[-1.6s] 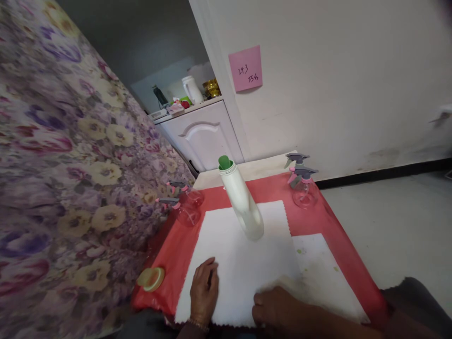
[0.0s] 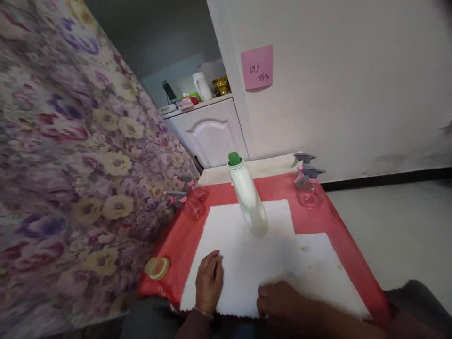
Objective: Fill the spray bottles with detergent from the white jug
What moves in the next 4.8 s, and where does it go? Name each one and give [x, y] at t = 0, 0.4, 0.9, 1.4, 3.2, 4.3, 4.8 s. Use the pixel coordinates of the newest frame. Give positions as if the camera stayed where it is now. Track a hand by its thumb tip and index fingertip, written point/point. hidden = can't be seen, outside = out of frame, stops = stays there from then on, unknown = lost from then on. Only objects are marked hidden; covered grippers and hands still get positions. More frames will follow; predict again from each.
round clear pink spray bottle body: [194, 207] [194, 207] [194, 207] [194, 207] [193, 209] [230, 274] [237, 278]
gray and pink spray head with tube: [177, 196] [177, 196] [177, 196] [177, 196] [176, 196] [215, 262] [193, 271]
left hand: [219, 264]/[223, 259] [219, 265]/[223, 259] [218, 265]/[224, 259] [219, 267]/[224, 261] [198, 210]/[186, 207] [220, 293]/[228, 253] [216, 274]/[230, 263]
right hand: [265, 325]/[263, 316] [268, 319]/[265, 314] [271, 322]/[264, 316] [229, 290]/[224, 270] [233, 285]/[223, 268] [230, 292]/[239, 255] [231, 293]/[238, 257]

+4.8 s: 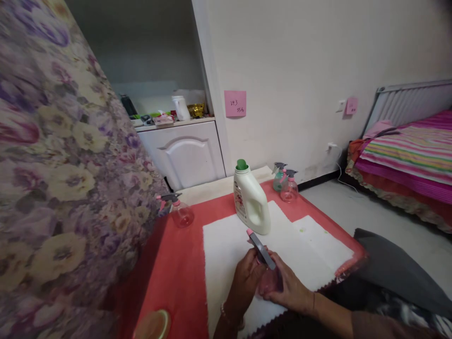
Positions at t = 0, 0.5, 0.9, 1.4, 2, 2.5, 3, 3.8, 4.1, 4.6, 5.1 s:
gray and pink spray head with tube: [261, 250] [260, 249] [260, 248] [260, 248] [262, 248] [262, 247] [262, 246] [192, 255] [169, 262] [214, 257] [203, 269]
left hand: [266, 261]/[269, 250] [264, 263]/[265, 253] [265, 263]/[264, 251] [267, 262]/[265, 253] [269, 265]/[263, 250] [269, 265]/[265, 248] [267, 263]/[266, 250] [204, 261]/[200, 249] [186, 262]/[166, 251] [208, 267]/[215, 256] [197, 275]/[199, 272]

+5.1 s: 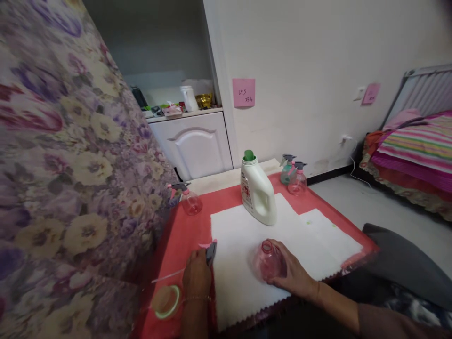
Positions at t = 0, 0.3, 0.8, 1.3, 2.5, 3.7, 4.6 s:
white detergent jug with green spout: [257, 189] [257, 189] [257, 189] [257, 189] [286, 204] [321, 225] [319, 221]
round clear pink spray bottle body: [269, 262] [263, 253] [249, 242] [249, 242] [249, 242] [250, 249] [251, 248]
left hand: [204, 257]/[207, 255] [196, 265]/[204, 256] [248, 251]/[237, 233] [256, 254]/[237, 229] [253, 255]/[241, 230] [254, 256]/[245, 230] [255, 257]/[245, 230]
right hand: [270, 280]/[269, 242] [264, 271]/[263, 236] [250, 261]/[256, 226] [274, 207]/[275, 196] [287, 197]/[297, 200] [312, 219]/[295, 200] [309, 222]/[284, 206]

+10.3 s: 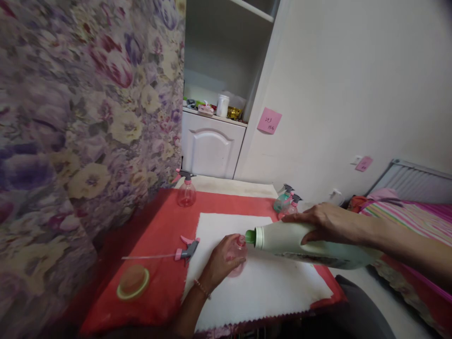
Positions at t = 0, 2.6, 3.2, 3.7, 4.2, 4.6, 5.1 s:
white detergent jug with green spout: [314, 244] [249, 201] stops
round clear pink spray bottle body: [236, 257] hidden [251, 266] [251, 267] [251, 265] [252, 265] [255, 263]
gray and pink spray head with tube: [189, 250] [189, 250] [189, 250] [191, 248] [208, 235] [229, 219] [261, 219]
right hand: [302, 240]/[284, 221] [259, 227]/[266, 213] [254, 284]/[257, 250] [252, 281]/[259, 253] [252, 281]/[259, 252] stops

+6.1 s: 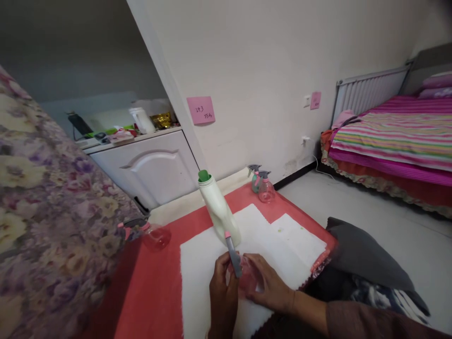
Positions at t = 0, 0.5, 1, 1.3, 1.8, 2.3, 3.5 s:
round clear pink spray bottle body: [247, 278] [240, 285] stops
left hand: [237, 266]/[233, 258] [238, 269]/[236, 255] [240, 272]/[232, 255] [239, 276]/[233, 256] [226, 275]/[231, 257] [234, 255]/[230, 255] [234, 259]/[233, 263]
right hand: [247, 296]/[244, 258] [242, 273]/[234, 257] [233, 272]/[231, 267] [233, 274]/[236, 270] [238, 269]/[240, 265] [235, 270]/[239, 264] [238, 270]/[239, 262]

